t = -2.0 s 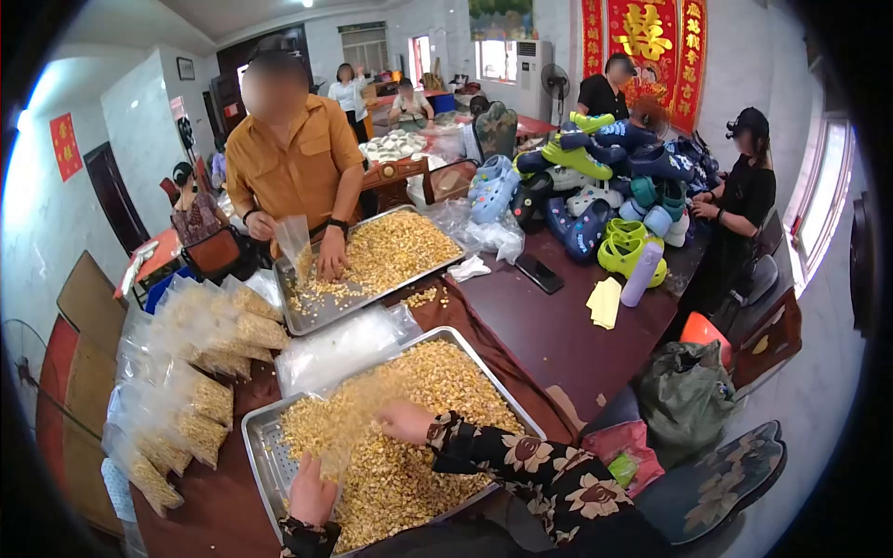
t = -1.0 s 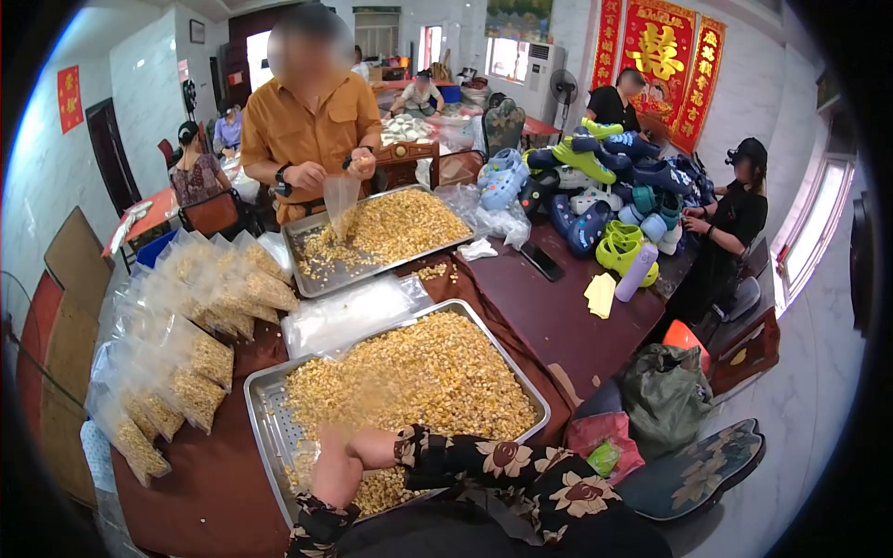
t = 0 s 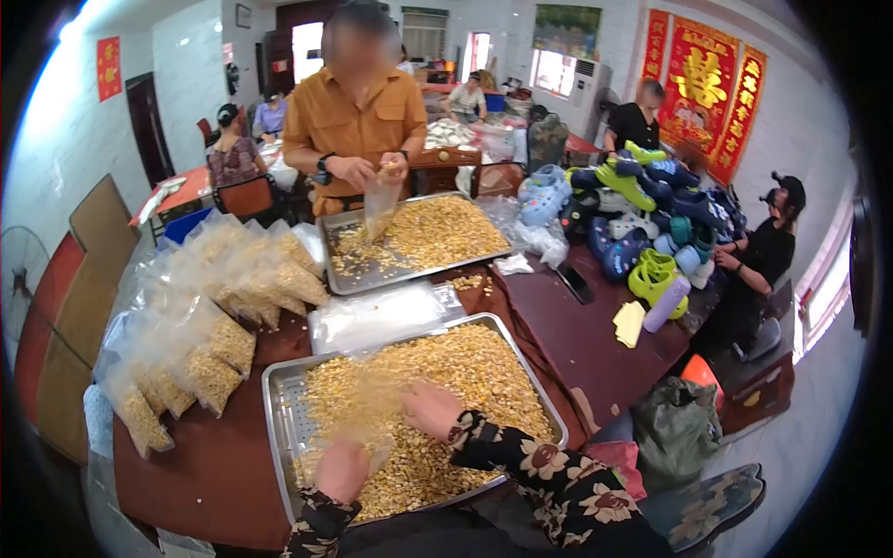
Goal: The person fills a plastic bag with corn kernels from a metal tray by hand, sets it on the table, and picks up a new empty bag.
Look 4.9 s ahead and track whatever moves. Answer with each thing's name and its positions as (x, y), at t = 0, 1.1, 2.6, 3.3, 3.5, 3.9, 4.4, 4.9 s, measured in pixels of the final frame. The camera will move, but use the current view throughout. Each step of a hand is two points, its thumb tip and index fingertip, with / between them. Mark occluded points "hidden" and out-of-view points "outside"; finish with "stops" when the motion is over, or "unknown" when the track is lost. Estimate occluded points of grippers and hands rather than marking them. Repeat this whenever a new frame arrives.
clear plastic bag of corn kernels: (346, 444) (326, 450) (345, 435) (324, 456) (325, 455) (323, 455) stops
left hand: (363, 458)/(361, 448) (366, 460)/(349, 429) (365, 459)/(346, 424) stops
right hand: (410, 416)/(410, 405) (371, 443)/(368, 434) (395, 430)/(395, 409) (422, 423)/(418, 411) (403, 419)/(400, 409) (379, 399)/(379, 386) (407, 411)/(403, 402) (355, 433)/(349, 422)

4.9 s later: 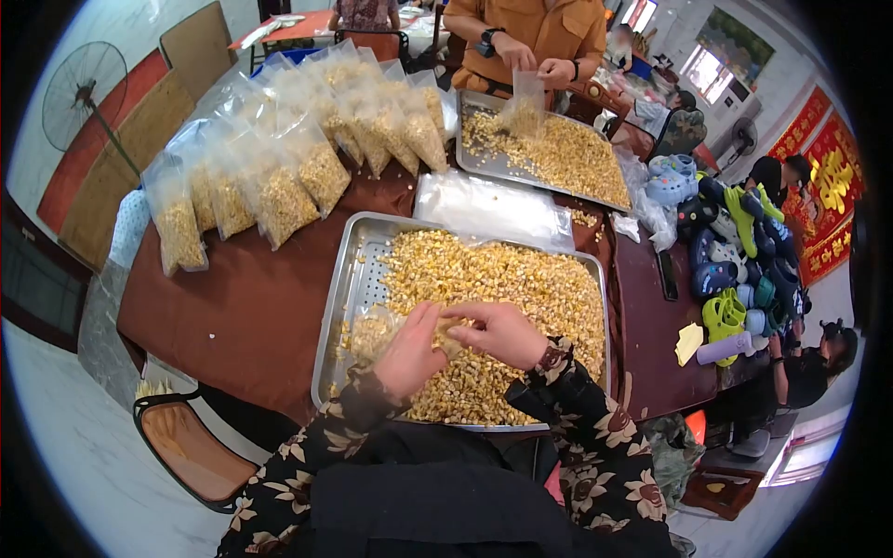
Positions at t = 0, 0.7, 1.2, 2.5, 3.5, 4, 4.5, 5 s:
right hand: (457, 326)/(451, 310) (525, 291)/(519, 279) (473, 322)/(469, 321) (540, 302)/(543, 289) (571, 300)/(576, 286) (549, 314)/(548, 302) (467, 325)/(456, 309) (526, 337)/(535, 301)

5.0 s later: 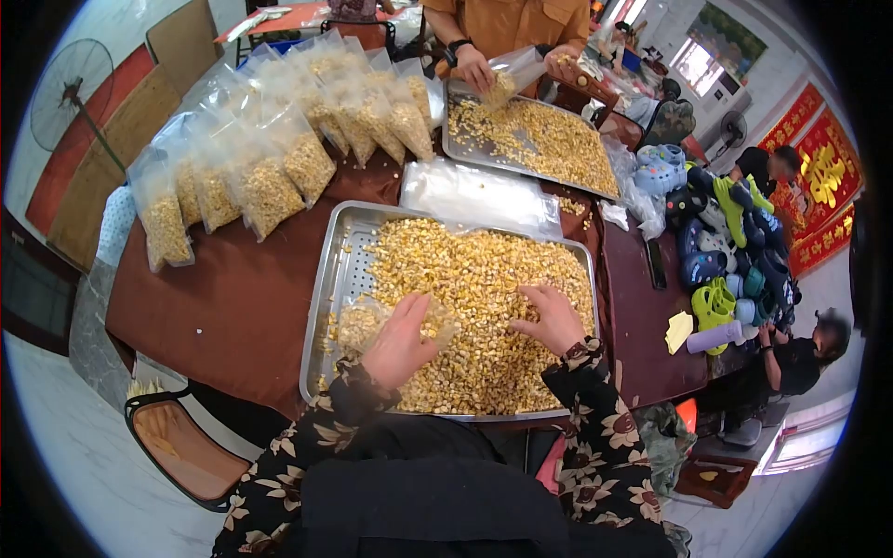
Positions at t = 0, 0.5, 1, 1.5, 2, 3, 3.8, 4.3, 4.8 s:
clear plastic bag of corn kernels: (384, 322) (390, 321) (396, 322) (361, 322) (366, 314) (403, 295) (344, 288) (387, 303) (380, 301)
left hand: (437, 338)/(425, 296) (431, 338)/(426, 293) (387, 329)/(392, 282) (327, 311)/(348, 301) (332, 302)/(348, 270) (398, 314)/(409, 263) (315, 303)/(347, 252) (411, 333)/(415, 272) (421, 336)/(411, 269)
right hand: (515, 325)/(524, 289) (506, 309)/(509, 300) (468, 308)/(461, 294) (487, 337)/(483, 326) (512, 368)/(506, 359) (485, 364)/(517, 334) (490, 326)/(493, 318) (457, 300)/(450, 297) (468, 291)/(469, 270)

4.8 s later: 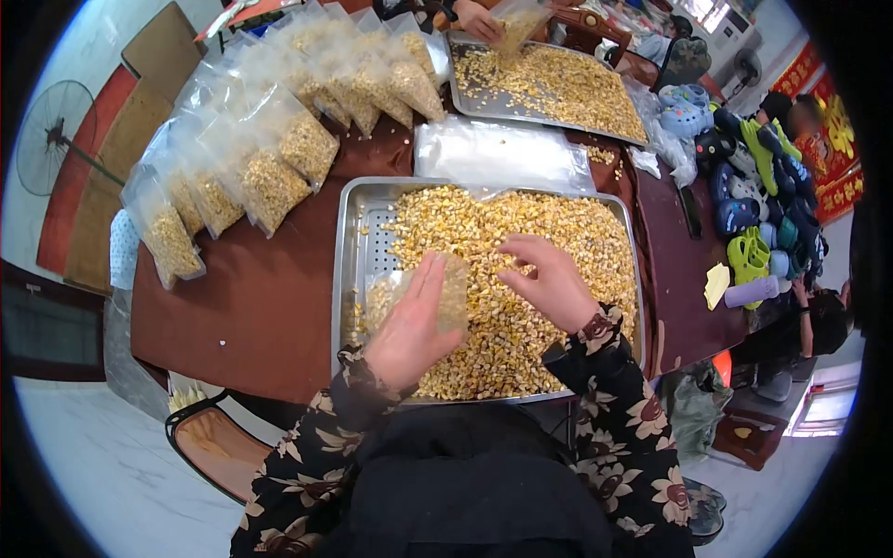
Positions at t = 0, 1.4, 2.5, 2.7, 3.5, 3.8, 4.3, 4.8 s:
left hand: (456, 332)/(437, 257) (467, 338)/(446, 260) (470, 334)/(448, 262) (472, 333)/(449, 262) (473, 336)/(452, 263) (472, 337)/(452, 263) (473, 337)/(456, 266) (473, 340)/(458, 268)
right hand: (504, 274)/(503, 249) (495, 303)/(486, 270) (472, 314)/(463, 297) (476, 321)/(466, 293) (536, 300)/(530, 289) (518, 292)/(517, 287) (498, 293)/(496, 271) (511, 320)/(500, 296)

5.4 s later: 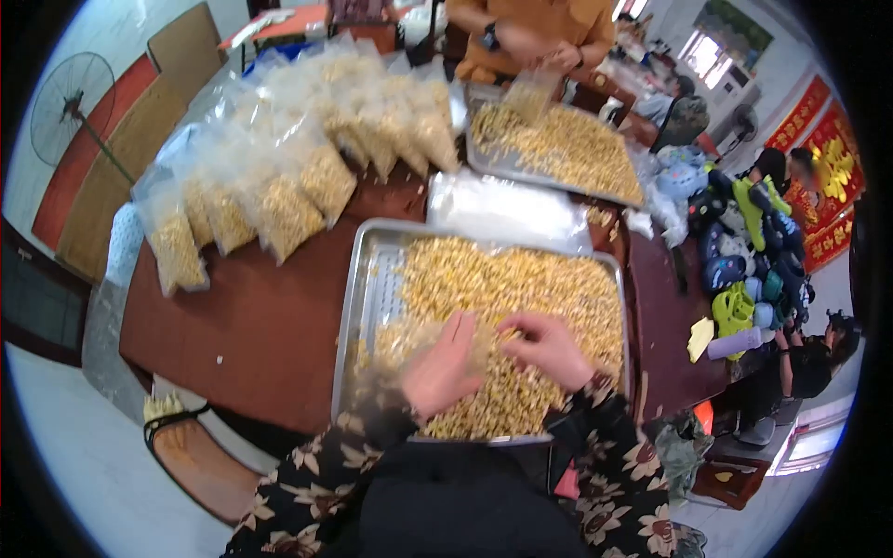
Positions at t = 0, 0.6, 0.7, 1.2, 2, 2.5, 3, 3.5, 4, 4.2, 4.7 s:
clear plastic bag of corn kernels: (421, 346) (419, 343) (424, 344) (424, 345) (428, 354) (410, 371) (431, 368) (430, 365) (445, 354) (447, 354) (458, 351)
left hand: (479, 376)/(468, 311) (482, 382)/(468, 318) (483, 384)/(468, 319) (450, 374)/(474, 340) (437, 374)/(435, 365) (395, 354)/(400, 359) (423, 357)/(424, 350) (415, 356)/(426, 327) (427, 356)/(443, 322) (431, 354)/(446, 321) (441, 353)/(456, 323)
right hand: (505, 344)/(498, 332) (482, 366)/(476, 350) (480, 365)/(478, 351) (485, 354)/(488, 342) (453, 364)/(454, 360) (449, 358)/(436, 350) (460, 359)/(447, 352) (462, 358)/(451, 350) (511, 361)/(510, 342) (546, 373)/(564, 342) (518, 376)/(535, 340)

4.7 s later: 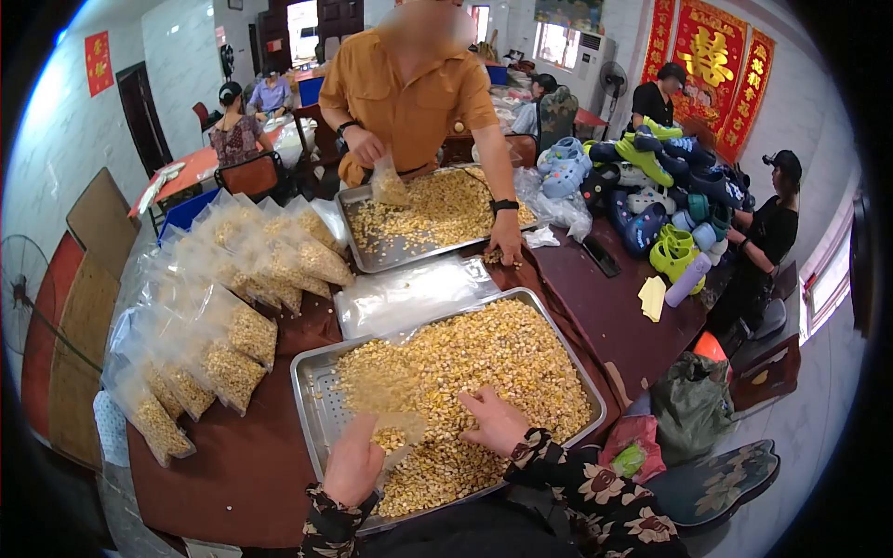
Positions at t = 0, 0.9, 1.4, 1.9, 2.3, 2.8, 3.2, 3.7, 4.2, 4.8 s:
left hand: (373, 443)/(375, 416) (395, 446)/(384, 417) stops
right hand: (464, 433)/(464, 398) (424, 415)/(423, 405) (394, 438)/(394, 429) (511, 361)/(521, 348) (481, 399)/(490, 379) (455, 399)/(454, 388) (405, 417)/(401, 405) (500, 452)/(496, 395) (473, 408)/(473, 397) (421, 407)/(417, 392)

